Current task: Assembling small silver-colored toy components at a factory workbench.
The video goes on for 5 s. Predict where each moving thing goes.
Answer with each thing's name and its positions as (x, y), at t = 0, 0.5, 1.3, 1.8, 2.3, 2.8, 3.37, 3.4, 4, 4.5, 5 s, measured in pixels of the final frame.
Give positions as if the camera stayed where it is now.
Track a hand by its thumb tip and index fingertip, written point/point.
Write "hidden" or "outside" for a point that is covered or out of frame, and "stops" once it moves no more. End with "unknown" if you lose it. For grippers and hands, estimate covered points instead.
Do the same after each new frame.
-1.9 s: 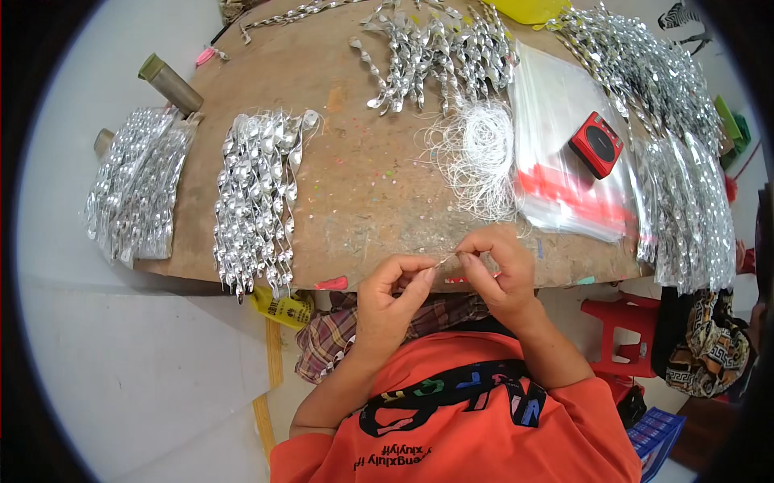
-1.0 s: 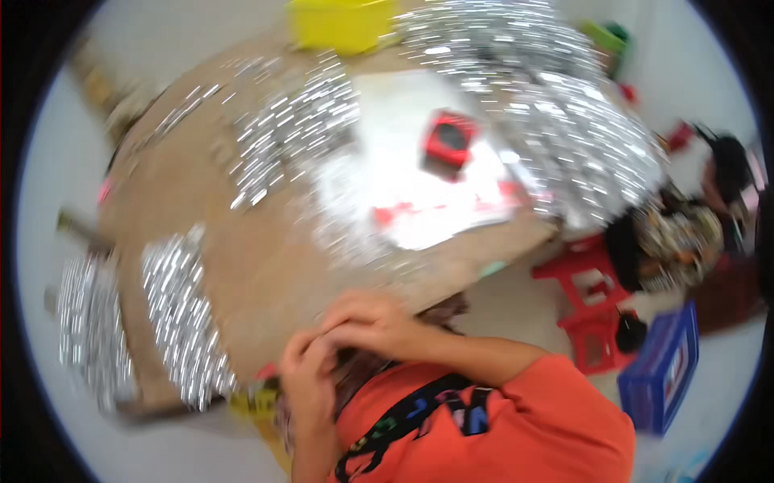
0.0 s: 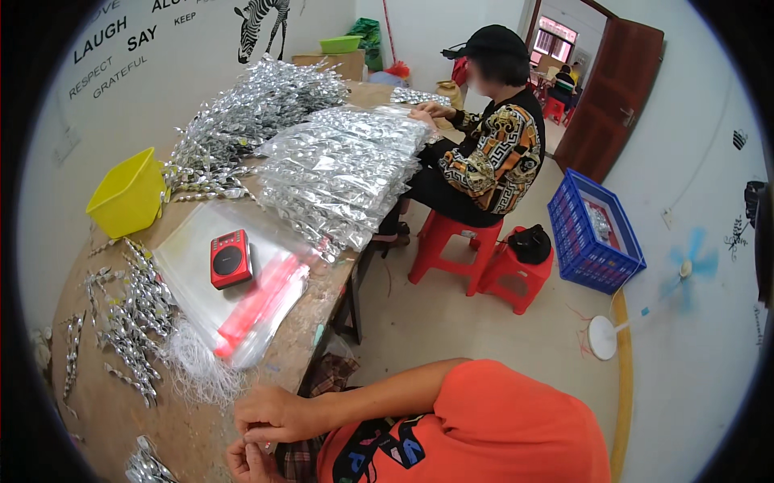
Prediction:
twisted silver strip: hidden hidden (284, 471) outside hidden hidden hidden hidden hidden hidden hidden
twisted silver strip: (122, 378) (122, 378) (122, 378) (122, 378) (122, 378) (127, 376) (94, 375) (93, 376) (258, 470) outside outside
left hand: (242, 443)/(245, 444) (249, 451)/(249, 448) outside/(289, 476) outside (158, 470)/(146, 466) (144, 380)/(136, 385) (127, 400)/(120, 399) (127, 406)/(120, 404) outside/(267, 474) (253, 480)/(248, 466) (256, 480)/(255, 466)
right hand: (252, 441)/(254, 429) (254, 446)/(257, 437) (226, 374)/(223, 374) (251, 407)/(246, 405) (250, 408)/(245, 406) (251, 419)/(246, 417) (247, 418)/(243, 415) (246, 419)/(243, 416) (260, 422)/(262, 424) (191, 405)/(192, 403) (190, 403)/(190, 401)

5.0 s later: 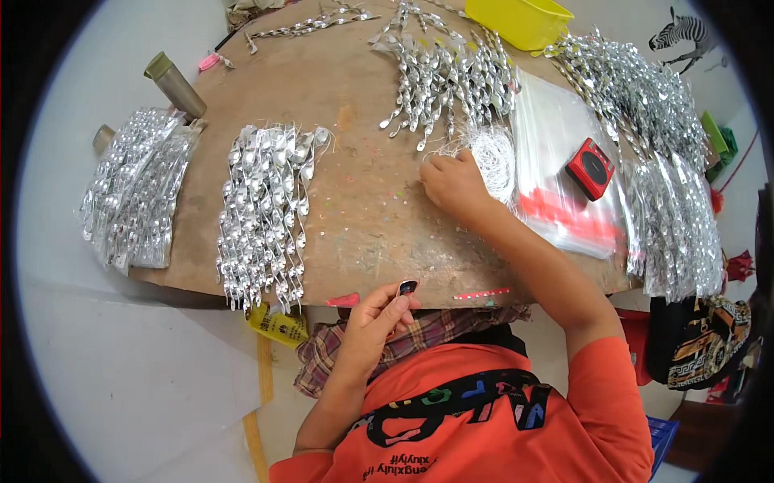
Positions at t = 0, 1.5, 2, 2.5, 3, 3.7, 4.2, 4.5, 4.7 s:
twisted silver strip: (400, 298) (428, 292) (430, 296) (434, 306) (432, 289) (395, 323) (414, 347) hidden hidden
thin white string: hidden (433, 282) (432, 291) (432, 294) (454, 272) (436, 283) (430, 320) (436, 309) (438, 307)
left hand: (402, 299)/(411, 286) (417, 300)/(422, 281) (422, 303)/(425, 284) (422, 293)/(423, 290) (420, 306)/(429, 279) (391, 335)/(398, 309) (406, 355)/(415, 335) (425, 318)/(430, 306) (427, 316)/(430, 313)
right hand: (429, 176)/(432, 176) (446, 292)/(443, 272) (445, 296)/(441, 280) (444, 293)/(438, 287) (475, 255)/(469, 260) (469, 248)/(463, 252) (447, 275)/(443, 280) (446, 297)/(441, 298) (450, 294)/(442, 290)

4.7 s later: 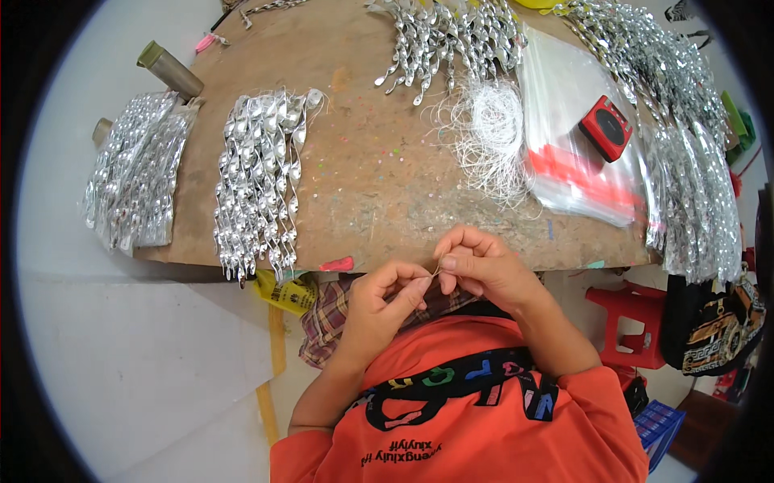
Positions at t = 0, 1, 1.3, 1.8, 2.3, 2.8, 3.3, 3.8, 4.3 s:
thin white string: (435, 273) (433, 263) (427, 263) (423, 264) (428, 263) (441, 258) (422, 257) stops
left hand: (424, 282)/(427, 279) (424, 274)/(426, 271) (421, 270)/(426, 262) (417, 269)/(425, 260) (416, 264)/(424, 258) (428, 277)/(432, 268) (417, 263)/(424, 254) (416, 262)/(422, 255) (423, 271)/(418, 264)
right hand: (448, 258)/(440, 254) (446, 260)/(444, 252) (443, 265)/(441, 262) (439, 264)/(439, 262) (436, 270)/(437, 265) (455, 242)/(455, 237) (439, 259)/(441, 256) (437, 267)/(439, 259) (432, 268)/(435, 255)

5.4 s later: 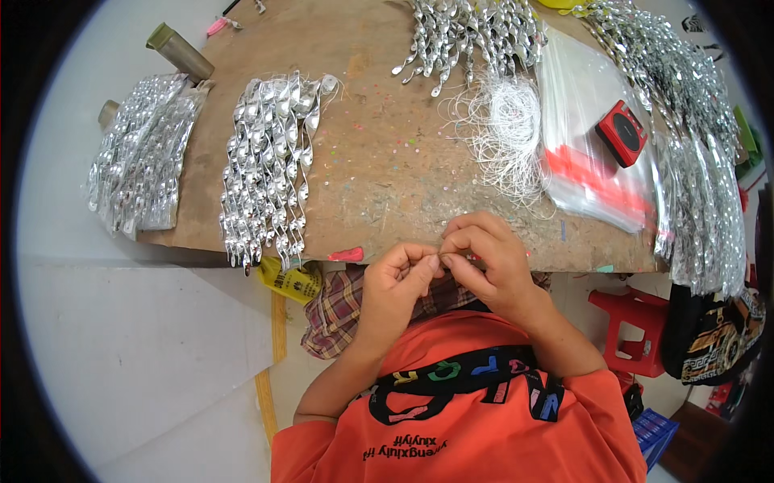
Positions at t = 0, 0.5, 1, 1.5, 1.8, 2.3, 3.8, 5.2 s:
left hand: (432, 259)/(433, 258) (429, 263)/(433, 261) (430, 261)/(431, 257) (426, 265)/(428, 259) (426, 267)/(428, 261) (436, 273)/(442, 268) (405, 105)/(392, 86) (439, 277)/(447, 264)
right hand: (454, 257)/(454, 251) (456, 258)/(455, 247) (452, 262)/(452, 255) (471, 251)/(471, 247) (459, 258)/(455, 247) (453, 253)/(458, 251) (501, 214)/(500, 208) (470, 254)/(466, 244)

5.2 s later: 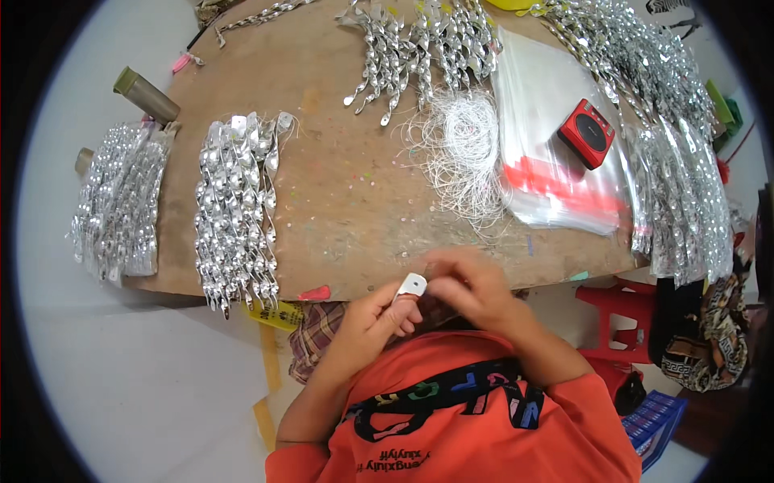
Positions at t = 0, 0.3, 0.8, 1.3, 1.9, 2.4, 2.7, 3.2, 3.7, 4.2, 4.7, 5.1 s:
twisted silver strip: (408, 293) (390, 284) (384, 284) (390, 284) (405, 289) (408, 291) (408, 298) (403, 299) (397, 301) (358, 322) (370, 320) (350, 327)
thin white string: hidden hidden hidden hidden (417, 278) (416, 280) (413, 292) (419, 286) (425, 281) (410, 282) (396, 305) (392, 308)
left hand: (407, 307)/(415, 292) (391, 290)/(404, 273) (386, 286)/(402, 277) (388, 293)/(401, 280) (399, 302)/(410, 279) (406, 307)/(412, 279) (400, 292)/(408, 278) (400, 280)/(405, 277) (400, 310)/(409, 282) (358, 330)/(363, 305) (372, 326)/(379, 295) (351, 338)/(354, 309)
right hand: (436, 282)/(431, 272) (488, 221)/(487, 216) (498, 230)/(490, 225) (466, 263)/(460, 262) (428, 287)/(430, 271) (429, 284)/(424, 268) (426, 293)/(418, 281) (424, 289)/(417, 286) (446, 263)/(442, 265) (451, 253)/(447, 254) (410, 298)/(405, 301) (431, 285)/(426, 289)

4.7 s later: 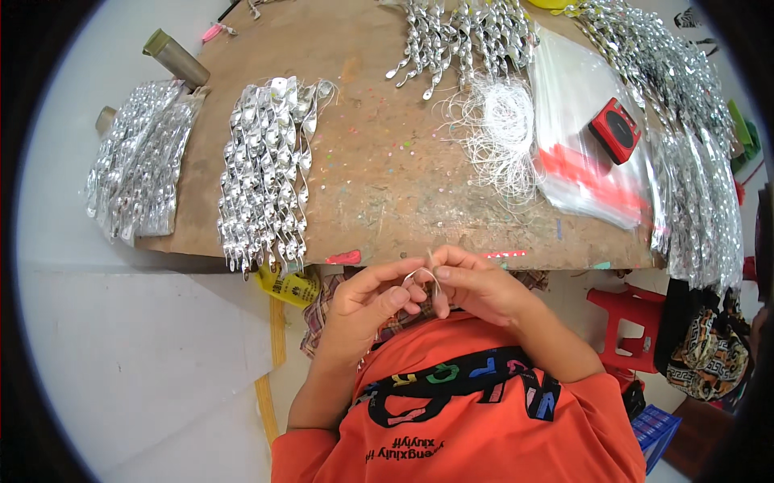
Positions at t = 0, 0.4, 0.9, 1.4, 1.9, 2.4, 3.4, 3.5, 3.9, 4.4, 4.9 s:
twisted silver strip: (402, 286) (378, 295) hidden hidden hidden hidden hidden hidden hidden (355, 341) (350, 347)
thin white string: (428, 273) (425, 276) (432, 288) (448, 265) (451, 260) (455, 276) (455, 265) (460, 271) (459, 261) (451, 266) (451, 264)
left hand: (404, 292)/(412, 262) (378, 306)/(383, 276) (435, 310)/(438, 286) (440, 283)/(444, 278) (439, 276)/(440, 273) (445, 286)/(449, 278) (442, 279)/(448, 275) (445, 280)/(452, 275) (442, 279)/(443, 273) (443, 275)/(443, 269) (439, 268)/(445, 260)
right hand: (444, 266)/(438, 270) (466, 254)/(460, 258) (445, 299)/(441, 297) (454, 270)/(451, 257) (496, 240)/(493, 232) (465, 271)/(459, 267) (460, 279)/(451, 266) (460, 279)/(452, 269) (475, 257)/(472, 250) (463, 269)/(460, 257) (461, 265)/(459, 261)

